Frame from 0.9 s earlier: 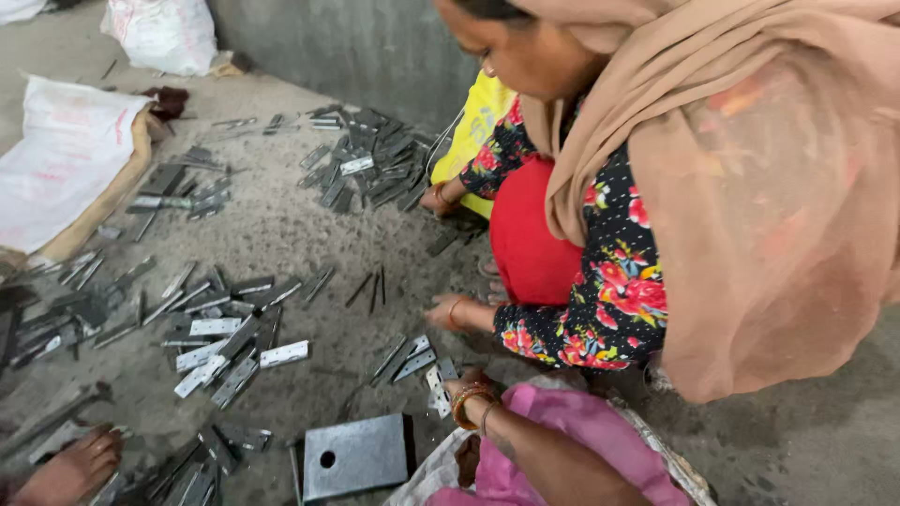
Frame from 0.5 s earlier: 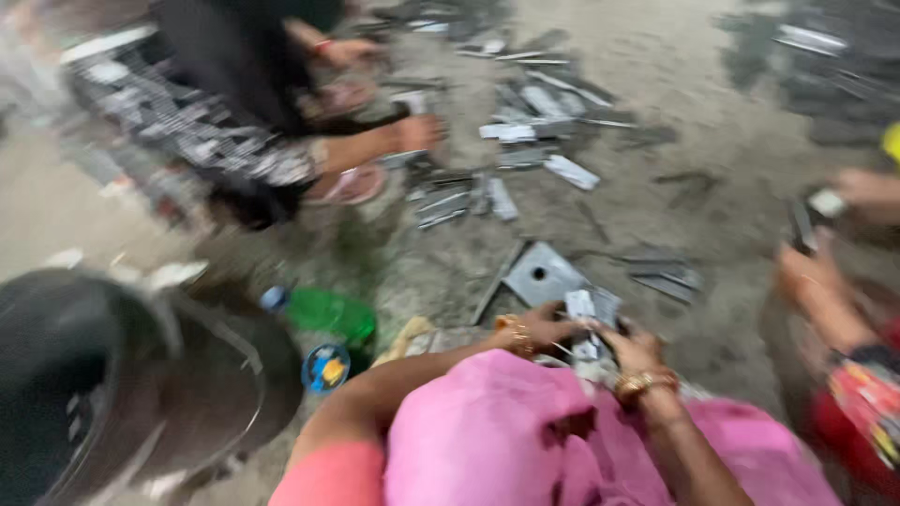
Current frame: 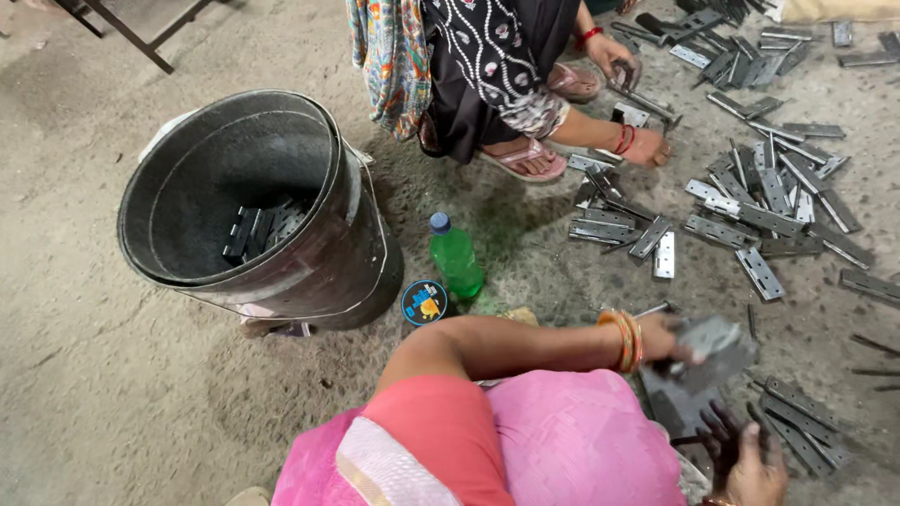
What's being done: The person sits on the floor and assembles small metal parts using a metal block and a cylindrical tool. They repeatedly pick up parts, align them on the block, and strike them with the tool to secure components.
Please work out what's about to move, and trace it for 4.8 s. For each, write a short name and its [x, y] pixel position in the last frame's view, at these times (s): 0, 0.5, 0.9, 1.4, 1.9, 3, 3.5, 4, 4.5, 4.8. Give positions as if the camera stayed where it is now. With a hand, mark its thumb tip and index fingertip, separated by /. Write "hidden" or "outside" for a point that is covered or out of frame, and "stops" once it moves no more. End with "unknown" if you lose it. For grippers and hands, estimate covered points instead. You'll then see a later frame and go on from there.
bunch of steel hinges: [710, 351] [292, 97] hidden hidden hidden hidden hidden hidden hidden hidden
steel butt hinge: hidden hidden hidden hidden hidden [726, 475] [718, 469] [711, 469] [728, 493] [738, 496]
dark metal hinge: hidden hidden hidden hidden hidden [796, 418] [827, 393] [800, 460] stops
steel butt hinge: hidden hidden hidden hidden hidden [758, 428] [758, 428] [766, 435] [768, 449] [749, 436]
left hand: [704, 361]/[695, 328] [407, 93]/[432, 84] [666, 200]/[661, 206] [702, 387]/[709, 377] [766, 456]/[811, 472] [715, 391]/[750, 389] [743, 366]/[741, 363] [739, 404]/[755, 404] [718, 445]/[786, 428] [726, 430]/[755, 415]
right hand: [749, 426]/[745, 410] [762, 427]/[766, 414] [791, 491]/[801, 490] [762, 491]/[784, 490] [736, 482]/[765, 489] [749, 474]/[741, 485] [735, 458]/[726, 461] [724, 462]/[718, 482] [736, 483]/[738, 488] [744, 489]/[749, 498]

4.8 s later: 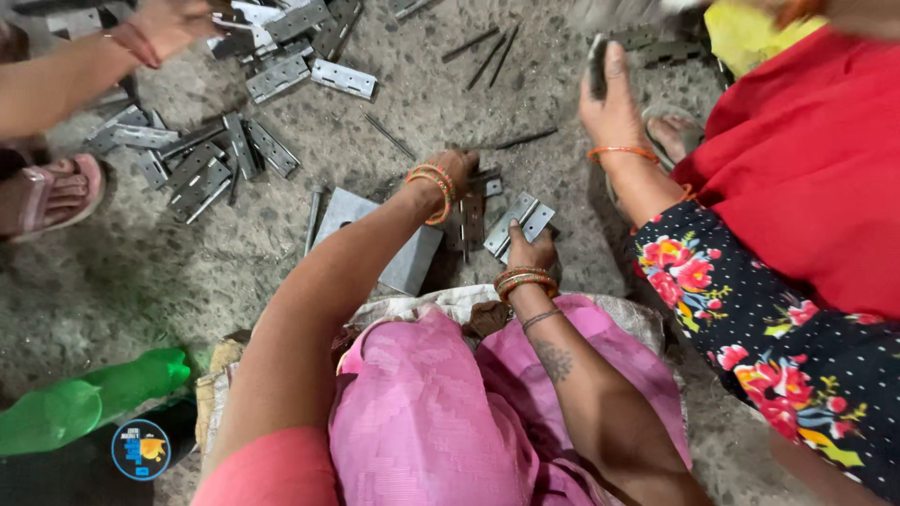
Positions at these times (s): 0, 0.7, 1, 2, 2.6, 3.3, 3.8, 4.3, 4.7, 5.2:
cylindrical metal striking tool: [311, 224] [311, 224] [311, 224] [311, 224] [311, 224] [331, 229] [327, 225] [225, 150] [371, 243] [368, 239]
steel butt hinge: [517, 228] [503, 218] [515, 219] [469, 231] [471, 235] [440, 217] [427, 213] stops
left hand: [471, 195]/[475, 162] [469, 179]/[462, 162] [465, 208]/[466, 181] [455, 244]/[447, 228] [441, 262]/[434, 253] [346, 249]/[331, 237] [333, 245]/[324, 235] [272, 219]/[278, 210] [372, 256]/[368, 242] [363, 257]/[361, 235]
right hand: [515, 220]/[524, 220] [514, 196]/[511, 201] [515, 203]/[522, 205] [493, 210]/[476, 210] [466, 223]/[475, 208] [425, 227]/[436, 205] [411, 220]/[416, 195] [404, 218]/[412, 198] stops

